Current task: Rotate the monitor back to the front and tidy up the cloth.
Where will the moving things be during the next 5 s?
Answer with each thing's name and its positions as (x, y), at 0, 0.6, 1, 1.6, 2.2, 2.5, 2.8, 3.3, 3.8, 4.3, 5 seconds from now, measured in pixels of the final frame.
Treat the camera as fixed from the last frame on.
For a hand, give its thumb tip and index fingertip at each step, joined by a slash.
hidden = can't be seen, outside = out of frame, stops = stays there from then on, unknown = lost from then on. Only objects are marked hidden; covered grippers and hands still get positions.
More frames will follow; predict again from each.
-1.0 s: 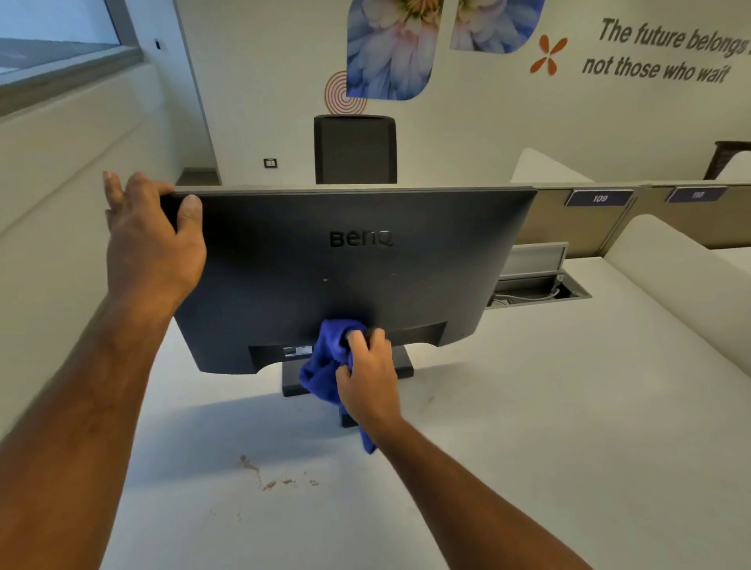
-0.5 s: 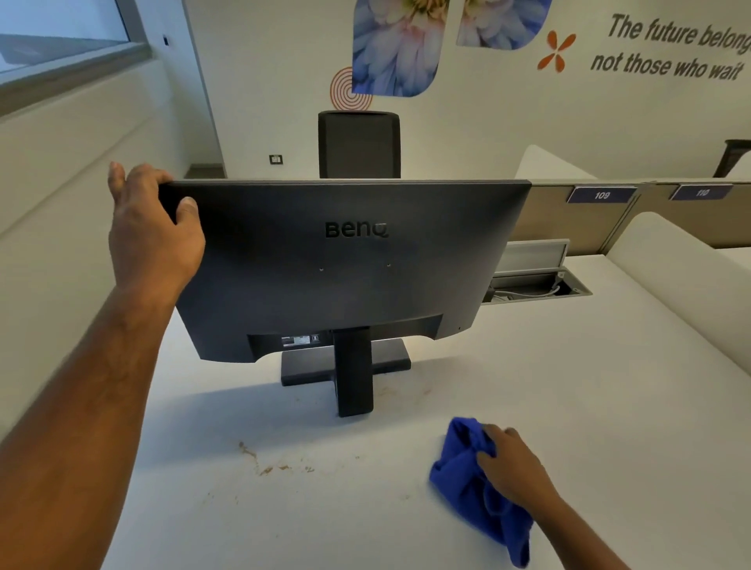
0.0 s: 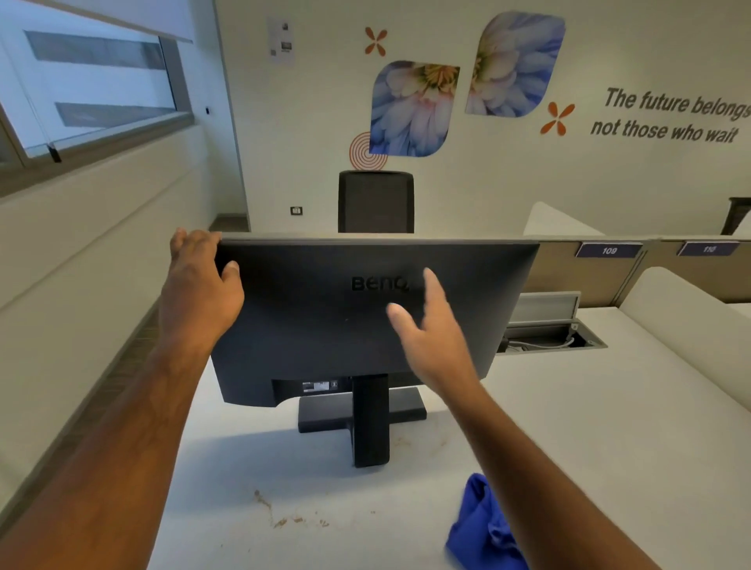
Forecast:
black BenQ monitor: (367, 315) (344, 329) (339, 349) (365, 358) (377, 323) (399, 355) (394, 332) (369, 316) (356, 320) (347, 317) (345, 315)
blue cloth: (481, 535) (481, 535) (481, 535) (481, 535) (481, 535) (481, 535) (481, 535) (481, 535) (481, 535) (481, 535) (550, 549)
left hand: (231, 264)/(219, 238) (229, 247)/(221, 273) (280, 280)/(247, 334) (329, 272)/(352, 223) (352, 264)/(389, 241) (342, 258)/(375, 240) (329, 254)/(360, 233) (337, 261)/(360, 234) (339, 262)/(360, 237) (375, 307)/(387, 273) (510, 514)/(497, 522)
right hand: (392, 305)/(429, 266) (338, 252)/(376, 231) (328, 257)/(364, 239) (331, 285)/(331, 307) (340, 389)/(335, 365) (497, 366)/(474, 352) (543, 320)/(530, 306) (541, 259)/(537, 253) (531, 249)/(524, 243) (526, 333)/(520, 330) (558, 548)/(548, 543)

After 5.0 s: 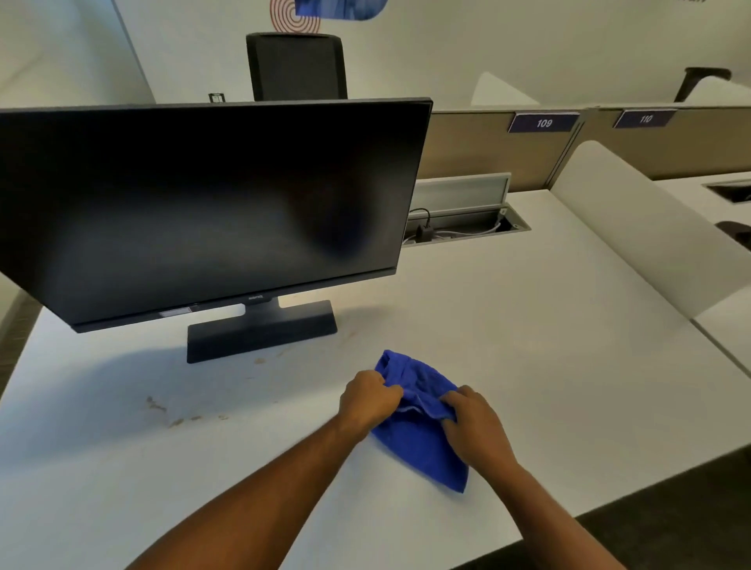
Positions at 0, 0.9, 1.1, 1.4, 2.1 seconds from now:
left hand: (400, 391)/(386, 399) (365, 349)/(357, 329) (372, 348)/(360, 332) (366, 372)/(353, 354) (383, 363)/(370, 361)
right hand: (444, 413)/(437, 410) (433, 409)/(450, 392) (421, 418)/(444, 405) (452, 420)/(458, 416) (391, 414)/(393, 384)

